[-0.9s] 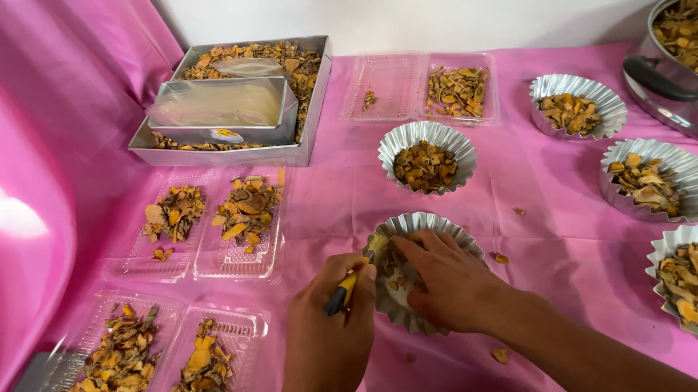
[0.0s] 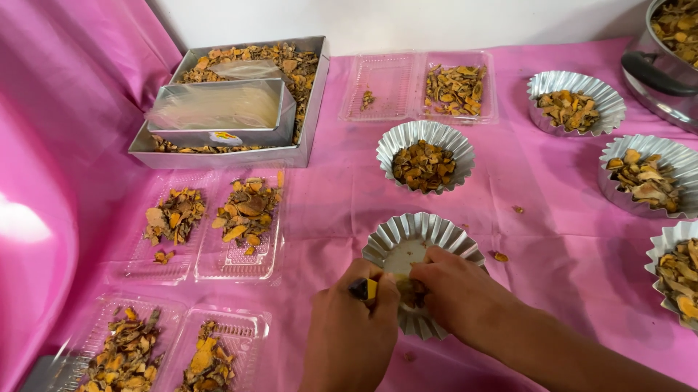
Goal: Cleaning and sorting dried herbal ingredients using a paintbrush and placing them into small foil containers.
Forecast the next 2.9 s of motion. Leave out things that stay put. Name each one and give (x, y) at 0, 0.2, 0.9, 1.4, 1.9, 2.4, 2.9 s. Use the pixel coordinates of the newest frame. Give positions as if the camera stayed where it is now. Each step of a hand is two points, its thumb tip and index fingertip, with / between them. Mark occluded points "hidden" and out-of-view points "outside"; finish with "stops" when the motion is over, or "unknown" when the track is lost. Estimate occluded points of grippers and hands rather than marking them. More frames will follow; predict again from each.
paintbrush with yellow and black handle: (377, 291) (364, 285) (357, 283) (353, 258) (338, 271) (357, 271) (350, 283)
pinch of dried herb pieces: (419, 292) (421, 288) (431, 275) (451, 250) hidden hidden hidden
left hand: (381, 279)/(379, 295) (371, 272)/(375, 286) (367, 261)/(377, 277) (344, 243)/(364, 258) (347, 257)/(355, 274) (371, 261)/(373, 275) (357, 272)/(364, 290)
right hand: (440, 297)/(429, 299) (423, 312)/(421, 299) (420, 278)/(417, 275) (433, 228)/(430, 229) (411, 239)/(407, 226) (431, 305)/(423, 288) (422, 296)/(425, 302)

